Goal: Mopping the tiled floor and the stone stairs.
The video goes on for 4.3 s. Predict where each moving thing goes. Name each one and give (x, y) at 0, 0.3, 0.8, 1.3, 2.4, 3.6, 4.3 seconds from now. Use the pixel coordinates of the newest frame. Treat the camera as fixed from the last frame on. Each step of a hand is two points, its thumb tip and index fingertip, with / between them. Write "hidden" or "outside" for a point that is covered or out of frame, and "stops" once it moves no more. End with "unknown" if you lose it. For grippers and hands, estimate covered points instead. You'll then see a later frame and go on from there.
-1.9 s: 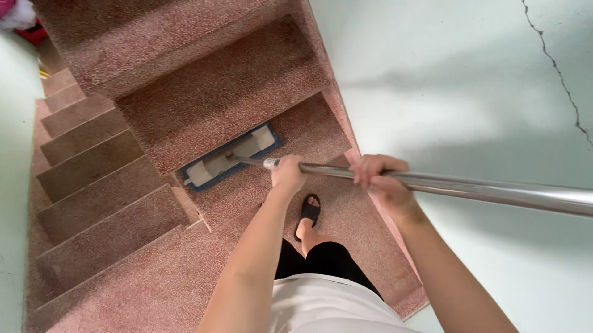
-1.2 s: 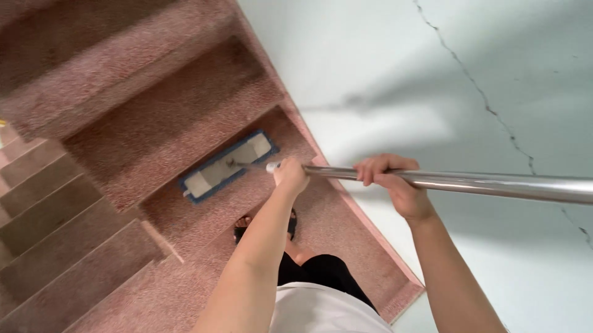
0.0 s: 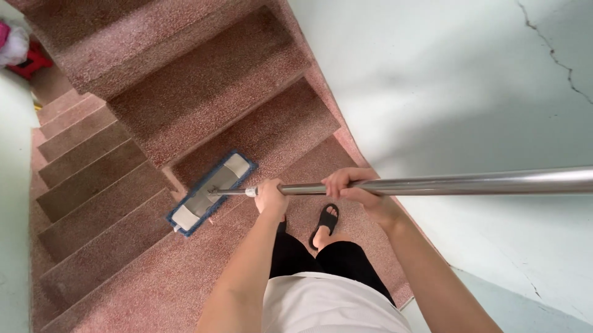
flat mop with steel handle: (293, 190) (358, 170) (389, 155) (305, 192) (241, 295) outside outside
left hand: (285, 193)/(284, 187) (347, 175)/(346, 169) (373, 158)/(372, 157) (294, 197)/(293, 193) (247, 274)/(238, 264) outside outside
right hand: (341, 193)/(341, 197) (428, 179)/(426, 184) (463, 165)/(469, 170) (356, 190)/(362, 196) outside/(257, 326) outside outside

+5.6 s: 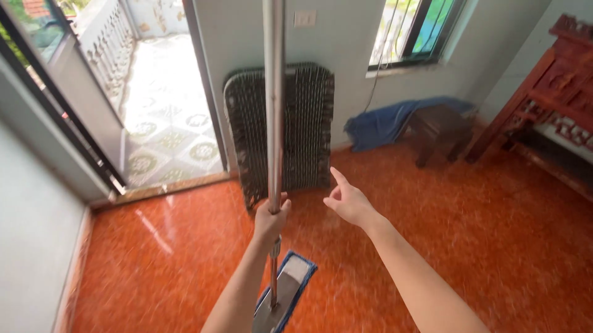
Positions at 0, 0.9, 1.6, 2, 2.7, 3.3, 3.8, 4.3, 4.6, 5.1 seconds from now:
flat mop with steel handle: (274, 190) (278, 83) (277, 120) (291, 142) (314, 210) outside outside outside outside hidden
left hand: (288, 201)/(286, 197) (288, 87)/(289, 90) (284, 125)/(285, 127) (295, 153)/(293, 155) (320, 220)/(317, 218) outside/(355, 327) outside outside outside unknown
right hand: (327, 198)/(335, 164) (301, 47)/(309, 32) (283, 74)/(272, 57) (285, 132)/(281, 129) (315, 203)/(316, 209) outside outside outside unknown

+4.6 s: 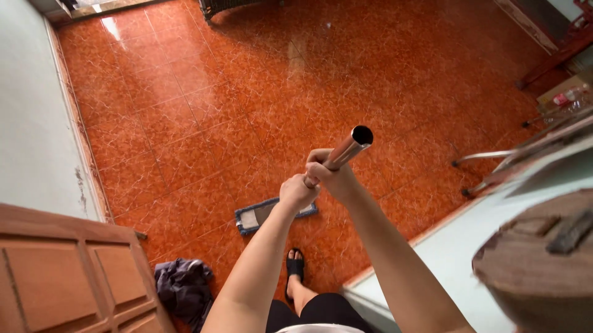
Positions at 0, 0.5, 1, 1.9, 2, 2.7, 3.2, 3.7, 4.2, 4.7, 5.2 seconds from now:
flat mop with steel handle: (311, 179) (316, 268) outside outside outside outside outside outside outside outside outside
left hand: (318, 187)/(312, 188) (325, 267)/(318, 264) outside outside outside outside outside outside outside outside outside
right hand: (307, 167)/(309, 174) (311, 268)/(313, 276) outside outside unknown

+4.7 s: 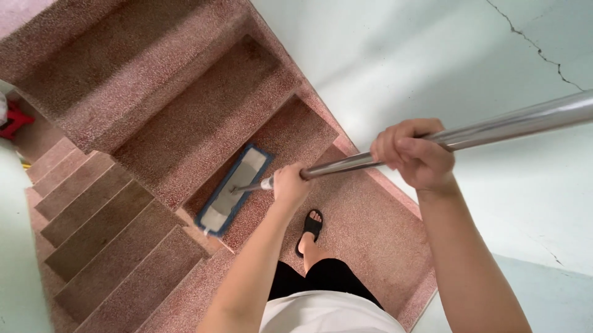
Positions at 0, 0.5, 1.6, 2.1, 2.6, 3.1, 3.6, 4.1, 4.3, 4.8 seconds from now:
flat mop with steel handle: (314, 172) (362, 179) (303, 202) (370, 170) (421, 247) (452, 283) (479, 254) (485, 215) (511, 249) outside
left hand: (313, 178)/(311, 178) (350, 188)/(356, 184) (294, 204)/(297, 198) (349, 165)/(354, 164) (393, 235)/(397, 236) (411, 253)/(414, 256) (440, 228)/(434, 235) (418, 205)/(418, 210) (449, 240)/(456, 242) (517, 324)/(524, 322)
right hand: (403, 143)/(411, 159) (482, 161)/(489, 179) (386, 189)/(393, 202) (471, 190)/(471, 206) (565, 330)/outside outside (592, 304)/outside outside outside outside

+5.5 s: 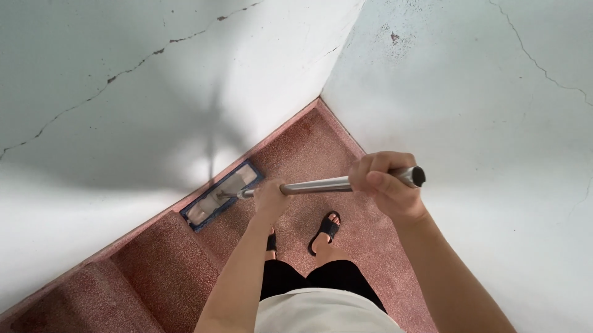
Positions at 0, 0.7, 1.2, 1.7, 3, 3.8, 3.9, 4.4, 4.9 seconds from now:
flat mop with steel handle: (294, 189) (420, 156) (368, 216) (327, 263) (353, 267) (517, 265) (513, 271) (372, 325) outside
left hand: (295, 193)/(290, 195) (398, 160)/(394, 162) (355, 208)/(352, 211) (311, 242)/(310, 237) (332, 251)/(331, 253) (473, 243)/(467, 248) (473, 248)/(464, 253) (348, 288)/(348, 295) (272, 288)/(263, 284)
right hand: (375, 176)/(386, 189) (551, 151)/(563, 175) (504, 234)/(505, 246) (420, 304)/(431, 318) (461, 307)/(466, 314) outside outside outside outside

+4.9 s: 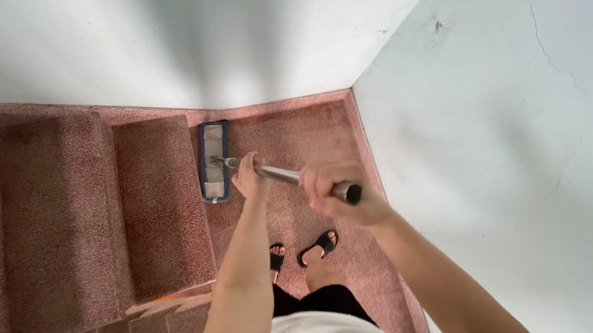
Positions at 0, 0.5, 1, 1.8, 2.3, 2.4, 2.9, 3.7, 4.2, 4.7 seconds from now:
flat mop with steel handle: (269, 172) (269, 188) (279, 173) (362, 211) (331, 248) (357, 256) (448, 305) (408, 328) (425, 332) outside
left hand: (264, 160)/(257, 155) (278, 188)/(276, 195) (278, 160)/(276, 169) (346, 213)/(341, 220) (312, 237)/(314, 232) (330, 242)/(332, 239) (415, 277)/(412, 279) (376, 297)/(370, 304) (393, 308)/(388, 312) (331, 309)/(328, 311)
right hand: (320, 207)/(334, 204) (331, 143)/(349, 147) (328, 187)/(345, 192) (486, 226)/(495, 241) (428, 297)/(442, 307) (467, 323)/outside outside outside outside outside

